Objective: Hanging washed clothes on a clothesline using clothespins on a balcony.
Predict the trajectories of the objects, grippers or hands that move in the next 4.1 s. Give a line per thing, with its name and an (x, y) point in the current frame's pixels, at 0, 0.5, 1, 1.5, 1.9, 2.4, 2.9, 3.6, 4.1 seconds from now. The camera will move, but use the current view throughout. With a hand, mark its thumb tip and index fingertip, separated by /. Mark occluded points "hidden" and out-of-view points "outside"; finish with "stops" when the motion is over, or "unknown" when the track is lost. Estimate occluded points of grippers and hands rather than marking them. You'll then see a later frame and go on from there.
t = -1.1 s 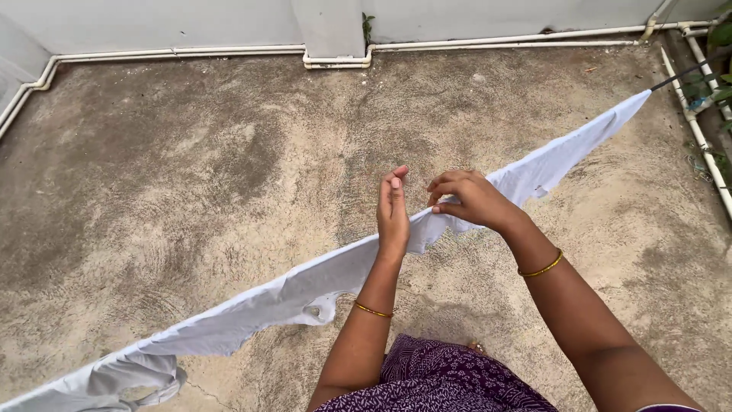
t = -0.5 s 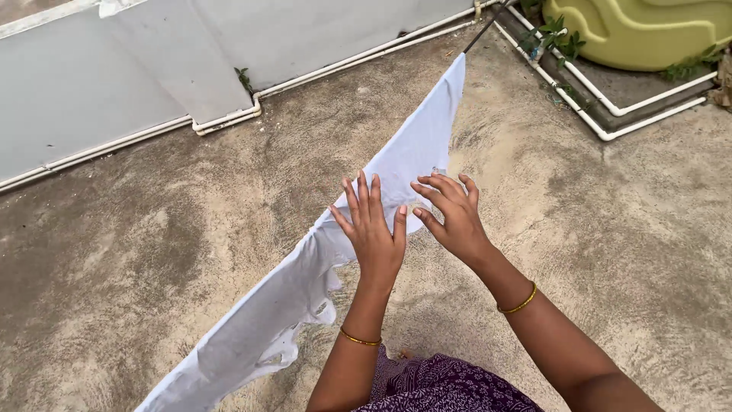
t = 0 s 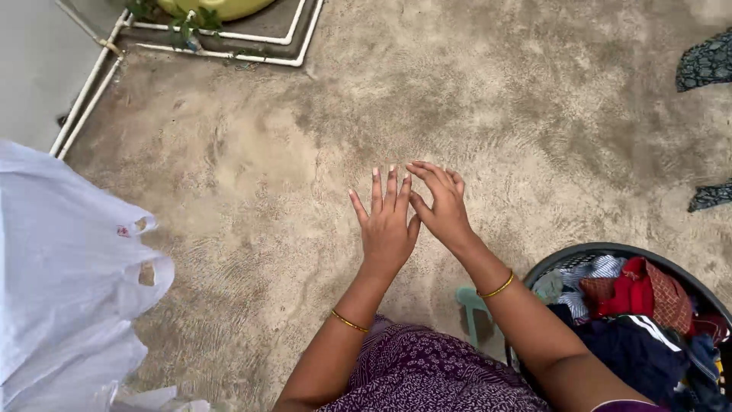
navy blue shorts: (627, 357) (627, 357) (627, 357) (627, 357) (630, 357) (717, 399) outside outside outside
left hand: (418, 215)/(405, 179) (575, 304)/(591, 269) (566, 320)/(589, 294) (573, 333)/(597, 309) (584, 365)/(587, 347) (684, 396)/(689, 380) outside outside outside
right hand: (409, 198)/(407, 169) (647, 311)/(670, 299) (552, 364)/(569, 347) (598, 375)/(605, 382) (635, 376)/(664, 385) outside outside outside outside

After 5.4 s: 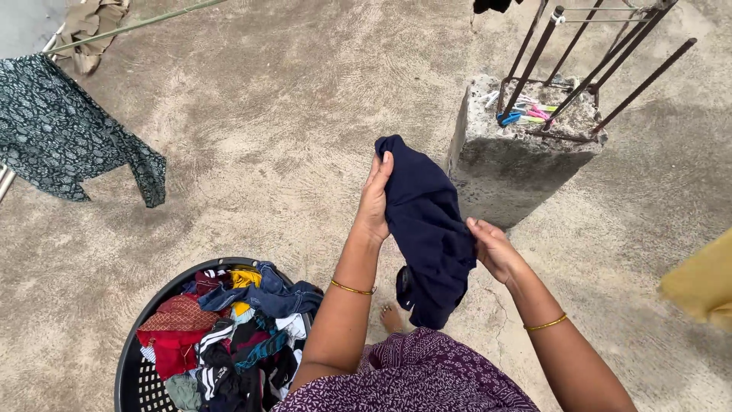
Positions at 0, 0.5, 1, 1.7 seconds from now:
navy blue shorts: (427, 229) (442, 150) (427, 124) outside
left hand: (388, 156)/(396, 142) (402, 143)/(402, 112) (425, 81)/(426, 64) outside
right hand: (470, 219)/(459, 221) (424, 143)/(423, 126) (458, 105)/(455, 77) outside

